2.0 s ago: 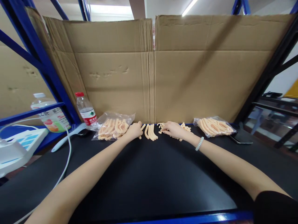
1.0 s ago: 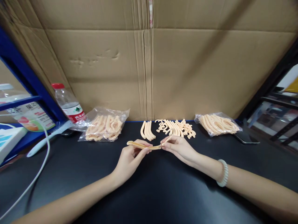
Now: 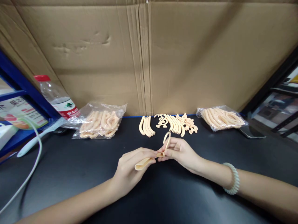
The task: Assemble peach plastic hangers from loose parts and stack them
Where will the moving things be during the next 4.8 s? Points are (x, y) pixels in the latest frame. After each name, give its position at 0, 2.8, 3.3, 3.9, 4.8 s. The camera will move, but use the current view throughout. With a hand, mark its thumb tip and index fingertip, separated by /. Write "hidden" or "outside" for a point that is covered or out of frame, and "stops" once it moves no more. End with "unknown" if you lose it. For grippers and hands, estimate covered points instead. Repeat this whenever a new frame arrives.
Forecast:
peach plastic hanger arm: (148, 161) (155, 133) (138, 156) (131, 149) (134, 150)
peach plastic hanger hook: (168, 139) (180, 129) (171, 138) (158, 134) (161, 136)
peach plastic hanger arm: (182, 126) (182, 126) (182, 126) (180, 124) (191, 119)
left hand: (152, 160)/(158, 158) (153, 165)/(146, 161) (164, 158)/(160, 155) (153, 152)/(151, 151) (156, 153)/(155, 151)
right hand: (162, 152)/(163, 150) (170, 138)/(172, 137) (161, 156)/(162, 152) (180, 135)/(175, 135) (200, 115)/(197, 114)

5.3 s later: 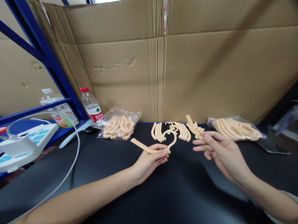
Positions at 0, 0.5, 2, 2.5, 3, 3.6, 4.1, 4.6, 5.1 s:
peach plastic hanger arm: (148, 149) (149, 149) (156, 148) (160, 149) (160, 158) (165, 158) (161, 153) (159, 152) (159, 163)
peach plastic hanger hook: (173, 137) (173, 137) (178, 144) (166, 148) (169, 164) (171, 156) (173, 150) (174, 137) (177, 145)
peach plastic hanger arm: (195, 129) (184, 139) (196, 145) (195, 148) (191, 153) (190, 161) (189, 153) (194, 152) (195, 161)
left hand: (170, 152)/(169, 150) (169, 151)/(169, 150) (175, 158)/(173, 155) (180, 166)/(173, 162) (181, 170)/(176, 167) (181, 171)/(176, 169) (183, 169)/(174, 165) (159, 148)/(155, 148) (157, 158)/(156, 160)
right hand: (204, 135)/(201, 137) (190, 146)/(189, 149) (181, 158)/(180, 156) (182, 160)/(179, 161) (182, 164)/(180, 166) (180, 168)/(180, 172) (177, 166)/(179, 165) (195, 152)/(195, 150) (197, 159)/(199, 158)

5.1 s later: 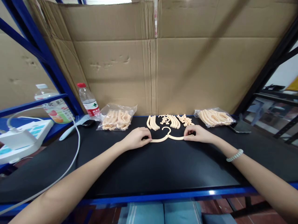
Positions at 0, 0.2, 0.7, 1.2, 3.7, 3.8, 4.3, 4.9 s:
right hand: (183, 138)/(185, 138) (184, 138)/(186, 138) (185, 139)/(187, 138) (185, 139)/(187, 138) (185, 124)/(183, 127) (181, 122)/(177, 123) (163, 120)/(163, 118) (165, 112)/(165, 112)

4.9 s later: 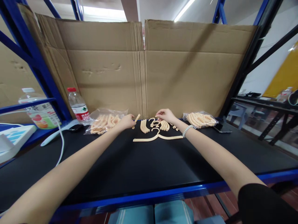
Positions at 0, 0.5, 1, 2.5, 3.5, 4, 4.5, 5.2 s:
peach plastic hanger arm: (136, 121) (142, 135) (141, 139) (142, 143) (141, 141) (137, 143) (138, 139) (137, 139)
peach plastic hanger hook: (157, 118) (161, 127) (167, 128) (161, 132) (164, 130) (159, 130) (153, 131) (148, 133)
left hand: (139, 121)/(137, 119) (149, 136)/(146, 135) (148, 141)/(147, 140) (150, 144)/(149, 144) (150, 141)/(147, 143) (156, 144)/(152, 145) (155, 144)/(157, 147) (154, 143)/(151, 145)
right hand: (155, 115)/(155, 116) (160, 127)/(162, 127) (161, 137)/(161, 136) (156, 141)/(159, 143) (157, 139)/(157, 140) (154, 142)/(156, 139) (170, 123)/(167, 125) (169, 125)/(167, 127)

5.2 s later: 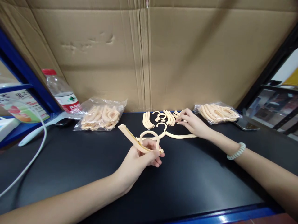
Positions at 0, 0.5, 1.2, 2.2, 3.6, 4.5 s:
peach plastic hanger arm: (138, 144) (135, 143) (138, 145) (139, 146) (146, 140) (151, 144)
peach plastic hanger hook: (153, 134) (153, 129) (158, 140) (155, 146) (176, 124) (163, 127)
peach plastic hanger arm: (177, 118) (177, 111) (174, 124) (171, 132) (180, 132) (181, 141)
left hand: (164, 150)/(159, 153) (161, 145)/(158, 148) (165, 150)/(161, 149) (166, 156)/(163, 154) (146, 141)/(141, 140) (144, 144)/(146, 146)
right hand: (179, 121)/(177, 123) (187, 114)/(184, 113) (168, 142)/(166, 141) (164, 151)/(162, 148) (186, 130)/(190, 128) (190, 141)/(192, 143)

